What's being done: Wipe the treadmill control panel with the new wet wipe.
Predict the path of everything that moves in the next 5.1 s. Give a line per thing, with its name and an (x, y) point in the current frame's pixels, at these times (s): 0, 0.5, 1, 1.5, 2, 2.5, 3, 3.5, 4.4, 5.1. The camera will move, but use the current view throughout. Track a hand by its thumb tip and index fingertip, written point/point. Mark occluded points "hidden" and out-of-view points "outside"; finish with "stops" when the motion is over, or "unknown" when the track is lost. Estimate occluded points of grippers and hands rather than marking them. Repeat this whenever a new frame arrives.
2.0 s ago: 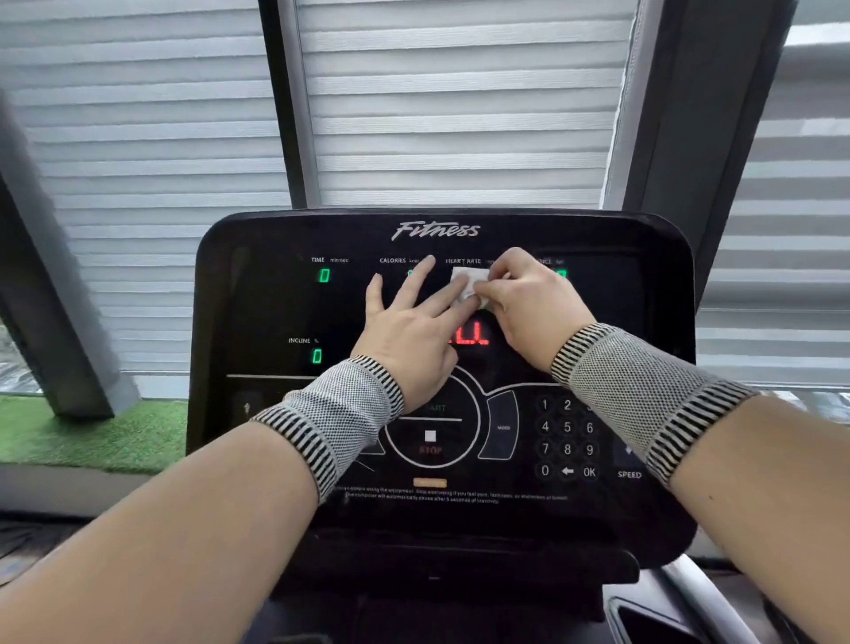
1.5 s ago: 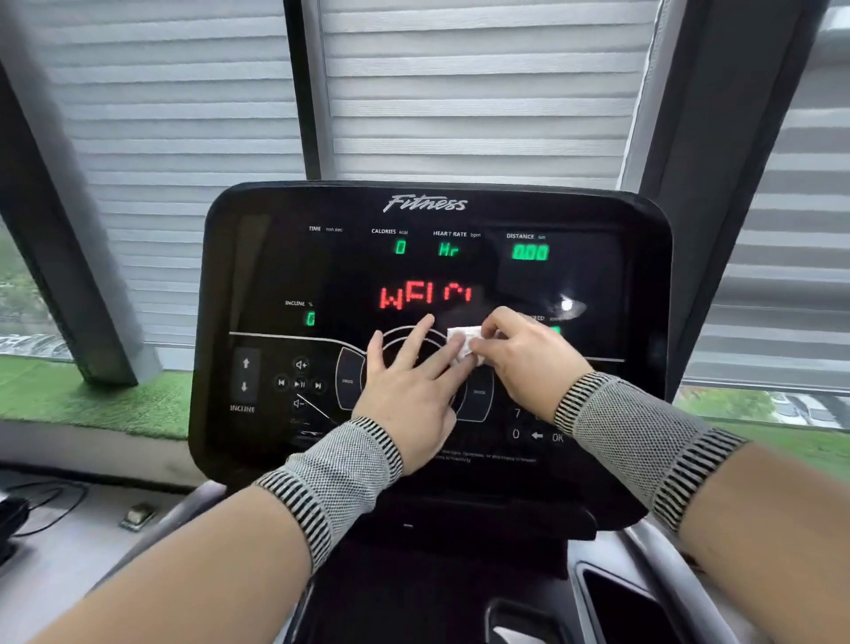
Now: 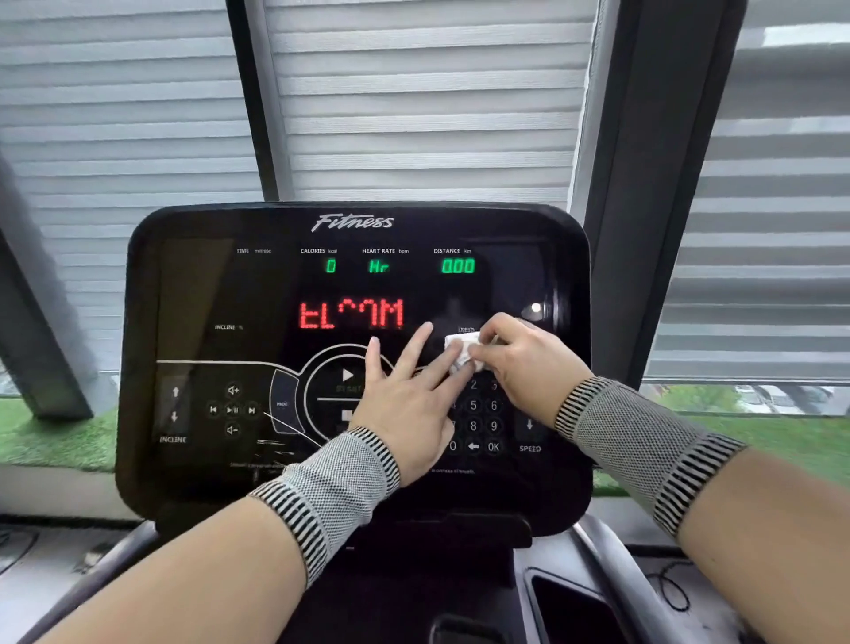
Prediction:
white wet wipe: (464, 349) (470, 266) (508, 248) (523, 302) (521, 376) (512, 439) (497, 482) (462, 416) (410, 481) (387, 454)
left hand: (451, 404)/(473, 344) (455, 316)/(482, 259) (491, 295)/(523, 245) (502, 351)/(535, 298) (501, 427)/(531, 373) (494, 493)/(523, 440) (472, 548)/(481, 503) (421, 546)/(420, 506) (382, 528)/(384, 483) (347, 491)/(341, 442)
right hand: (496, 376)/(479, 365) (498, 287)/(483, 280) (525, 264)/(520, 260) (543, 323)/(536, 318) (535, 396)/(533, 389) (530, 462)/(524, 453) (524, 499)/(523, 497) (490, 441)/(473, 429) (442, 491)/(433, 489) (414, 463)/(405, 458)

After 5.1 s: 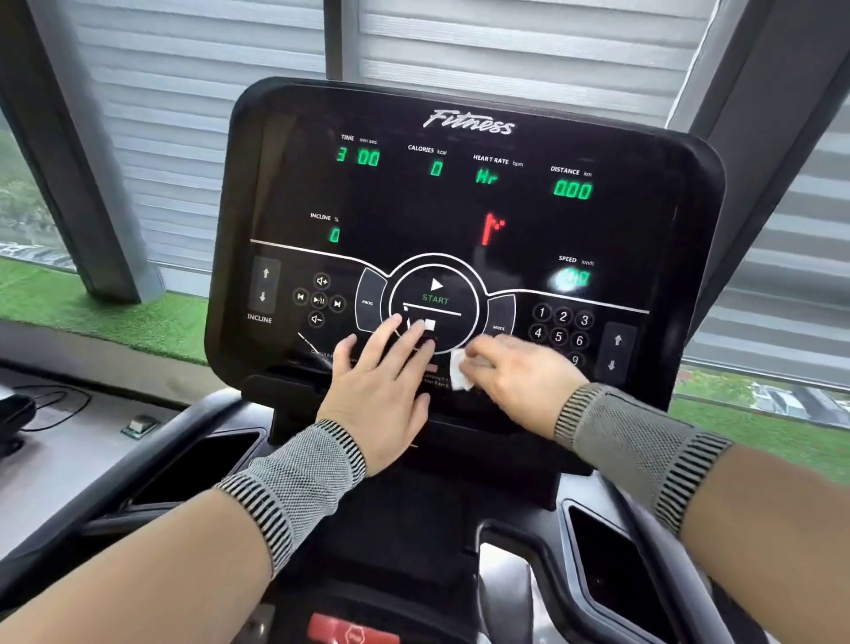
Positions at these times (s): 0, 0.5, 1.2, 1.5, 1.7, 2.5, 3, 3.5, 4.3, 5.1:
white wet wipe: (461, 369) (465, 310) (421, 279) (450, 290) (434, 285) (481, 340) (397, 327) (393, 333) (334, 285) (310, 267)
left hand: (424, 393)/(418, 350) (420, 375)/(413, 324) (420, 365)/(432, 309) (420, 366)/(432, 312) (426, 360)/(432, 308) (427, 359)/(436, 305) (366, 367)/(376, 324) (357, 367)/(365, 328) (303, 350)/(305, 307) (244, 327)/(245, 288)
right hand: (488, 382)/(479, 376) (491, 337)/(478, 321) (452, 311)/(430, 291) (475, 322)/(455, 299) (463, 318)/(444, 295) (501, 380)/(484, 346) (404, 363)/(396, 333) (402, 370)/(397, 346) (347, 314)/(337, 299) (329, 299)/(313, 278)

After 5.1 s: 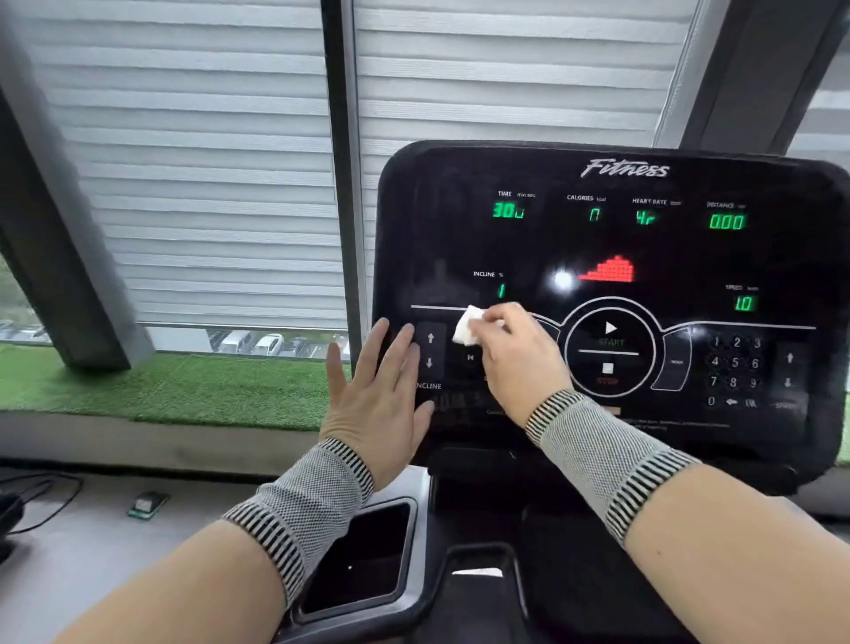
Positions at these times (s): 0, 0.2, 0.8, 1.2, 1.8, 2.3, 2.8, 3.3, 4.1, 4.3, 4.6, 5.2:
white wet wipe: (469, 325) (431, 335) (416, 330) (455, 416) (451, 412) (414, 376) (489, 414) (486, 410) (684, 430) (729, 428) (801, 386) (725, 408)
left hand: (425, 399)/(399, 355) (416, 397)/(390, 354) (401, 413)/(376, 369) (411, 427)/(390, 379) (413, 433)/(392, 385) (401, 442)/(380, 394) (427, 454)/(408, 406) (455, 456)/(440, 405) (659, 468)/(626, 425) (711, 471)/(672, 427) (745, 468)/(700, 431) (721, 464)/(676, 427)
right hand: (493, 355)/(477, 336) (457, 356)/(444, 349) (442, 354)/(430, 344) (479, 432)/(468, 428) (478, 420)/(464, 421) (438, 384)/(426, 386) (506, 418)/(497, 431) (484, 417)/(483, 419) (696, 430)/(681, 437) (742, 431)/(725, 436) (822, 393)/(798, 388) (740, 397)/(726, 396)

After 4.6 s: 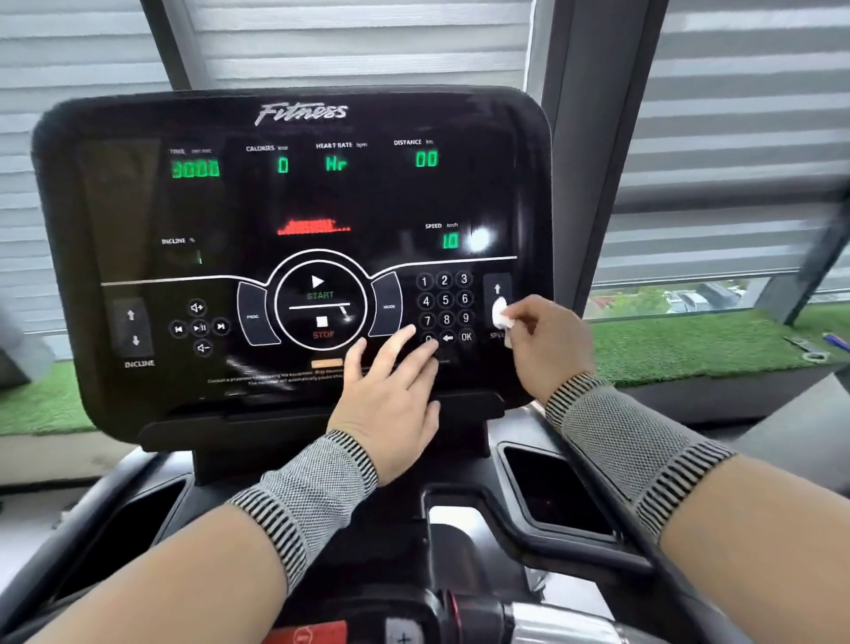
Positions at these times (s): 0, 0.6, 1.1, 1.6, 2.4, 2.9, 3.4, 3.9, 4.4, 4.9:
white wet wipe: (502, 315) (441, 345) (377, 365) outside hidden hidden hidden hidden hidden hidden
left hand: (435, 400)/(422, 370) (414, 399)/(401, 370) (371, 409)/(357, 363) outside unknown
right hand: (518, 319)/(500, 318) (451, 333)/(445, 334) (378, 355)/(374, 354) (35, 623)/outside unknown

